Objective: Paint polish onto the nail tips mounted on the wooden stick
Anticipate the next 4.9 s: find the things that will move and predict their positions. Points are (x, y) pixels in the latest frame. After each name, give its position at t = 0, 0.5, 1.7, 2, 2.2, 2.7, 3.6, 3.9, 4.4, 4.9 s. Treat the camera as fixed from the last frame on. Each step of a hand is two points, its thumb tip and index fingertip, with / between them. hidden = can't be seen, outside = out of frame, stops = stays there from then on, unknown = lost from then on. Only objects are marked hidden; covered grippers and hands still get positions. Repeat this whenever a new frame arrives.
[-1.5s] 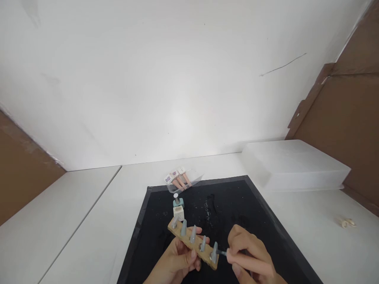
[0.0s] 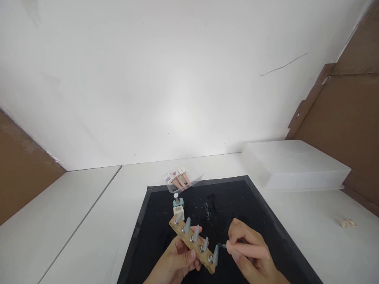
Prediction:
pink-handled nail polish brush: (244, 250) (242, 251) (242, 253) (238, 247) (239, 243) (239, 246) (236, 250) (236, 245) (237, 242) (236, 248)
left hand: (196, 249)/(200, 229) (197, 248)/(199, 229) (197, 248)/(200, 229) (200, 254)/(202, 231) (198, 256)/(199, 231) (198, 254)/(198, 229) (199, 260)/(201, 238) (198, 265)/(202, 241) (197, 259)/(198, 235) (198, 251)/(197, 227)
right hand: (233, 243)/(236, 265) (232, 247)/(234, 269) (235, 252)/(240, 271) (225, 243)/(241, 258) (228, 237)/(237, 255) (226, 242)/(240, 253) (228, 254)/(235, 255) (226, 246)/(235, 250) (225, 238)/(239, 249) (226, 247)/(241, 259)

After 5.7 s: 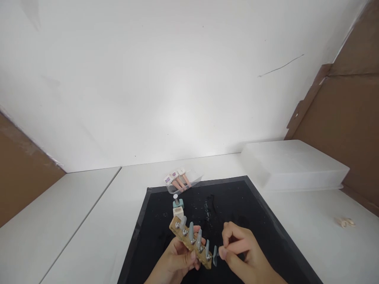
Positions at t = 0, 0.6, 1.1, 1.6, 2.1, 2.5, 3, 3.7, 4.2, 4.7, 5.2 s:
pink-handled nail polish brush: (233, 248) (236, 245) (233, 247) (235, 247) (232, 241) (233, 255) (234, 239) (233, 242) (234, 250) (233, 241) (235, 255)
right hand: (221, 250)/(234, 258) (224, 239)/(239, 258) (222, 246)/(234, 257) (224, 243)/(238, 263) (222, 238)/(233, 254) (222, 253)/(230, 267) (223, 235)/(232, 257) (221, 239)/(230, 257) (223, 245)/(230, 267) (222, 236)/(230, 260) (220, 252)/(231, 270)

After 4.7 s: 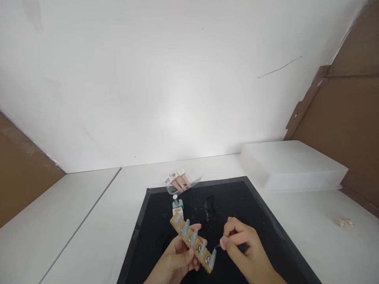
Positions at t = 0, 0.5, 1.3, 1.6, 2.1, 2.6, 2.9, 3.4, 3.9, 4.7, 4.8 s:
pink-handled nail polish brush: (233, 240) (235, 253) (237, 243) (236, 251) (237, 248) (235, 240) (236, 239) (235, 248) (234, 238) (239, 255) (237, 255)
right hand: (223, 235)/(230, 258) (221, 251)/(231, 267) (225, 235)/(230, 258) (224, 247)/(233, 266) (225, 242)/(235, 266) (224, 235)/(230, 258) (226, 232)/(231, 260) (223, 244)/(230, 264) (223, 232)/(232, 256) (229, 255)/(229, 262) (226, 258)/(228, 266)

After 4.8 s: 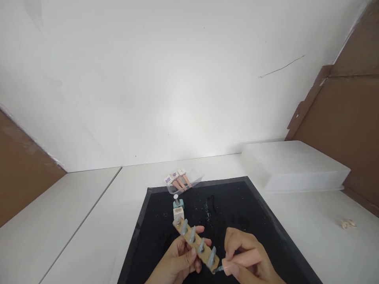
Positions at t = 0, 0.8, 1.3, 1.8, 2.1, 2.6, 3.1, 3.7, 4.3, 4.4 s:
pink-handled nail polish brush: (240, 261) (240, 240) (238, 249) (241, 247) (238, 247) (240, 248) (237, 241) (238, 247) (239, 253) (238, 257)
left hand: (197, 249)/(201, 230) (197, 253)/(201, 235) (198, 251)/(201, 232) (196, 253)/(200, 233) (197, 254)/(201, 235) (197, 253)/(200, 234) (198, 260)/(201, 235) (199, 258)/(201, 234) stops
right hand: (229, 263)/(230, 272) (227, 234)/(234, 264) (225, 244)/(229, 268) (231, 239)/(234, 269) (229, 239)/(235, 270) (230, 239)/(239, 272) (225, 232)/(238, 258) (224, 238)/(237, 264) (225, 247)/(240, 278) (223, 253)/(234, 275)

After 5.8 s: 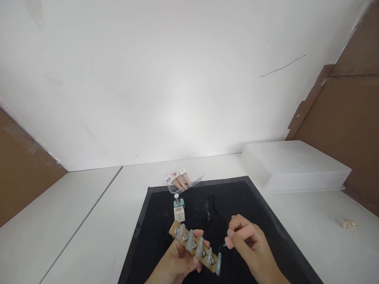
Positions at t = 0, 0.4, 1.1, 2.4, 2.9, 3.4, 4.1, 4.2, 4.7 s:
pink-handled nail polish brush: (238, 236) (236, 247) (238, 247) (237, 238) (237, 249) (238, 239) (238, 233) (237, 238) (237, 234)
left hand: (200, 258)/(202, 232) (201, 256)/(203, 231) (199, 254)/(200, 229) (199, 253)/(202, 230) (201, 249)/(202, 227) (200, 254)/(201, 230) (199, 264)/(202, 241) (198, 264)/(202, 240) (201, 269)/(202, 242)
right hand: (226, 227)/(237, 252) (222, 241)/(231, 263) (225, 240)/(237, 268) (225, 229)/(234, 253) (223, 244)/(231, 263) (226, 232)/(237, 259) (225, 225)/(235, 252) (224, 231)/(235, 260) (224, 226)/(233, 253)

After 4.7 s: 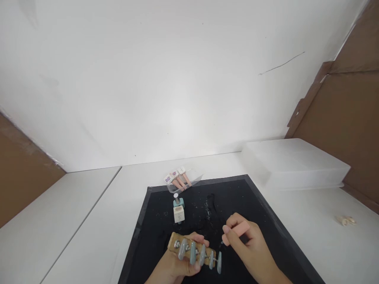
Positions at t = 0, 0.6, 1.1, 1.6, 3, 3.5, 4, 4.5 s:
pink-handled nail polish brush: (236, 233) (234, 234) (233, 238) (233, 243) (235, 247) (235, 242) (236, 235) (235, 229)
right hand: (223, 224)/(231, 252) (222, 228)/(233, 254) (221, 231)/(234, 256) (221, 238)/(232, 258) (222, 240)/(235, 263) (222, 235)/(234, 262) (224, 225)/(232, 253) (223, 220)/(233, 245)

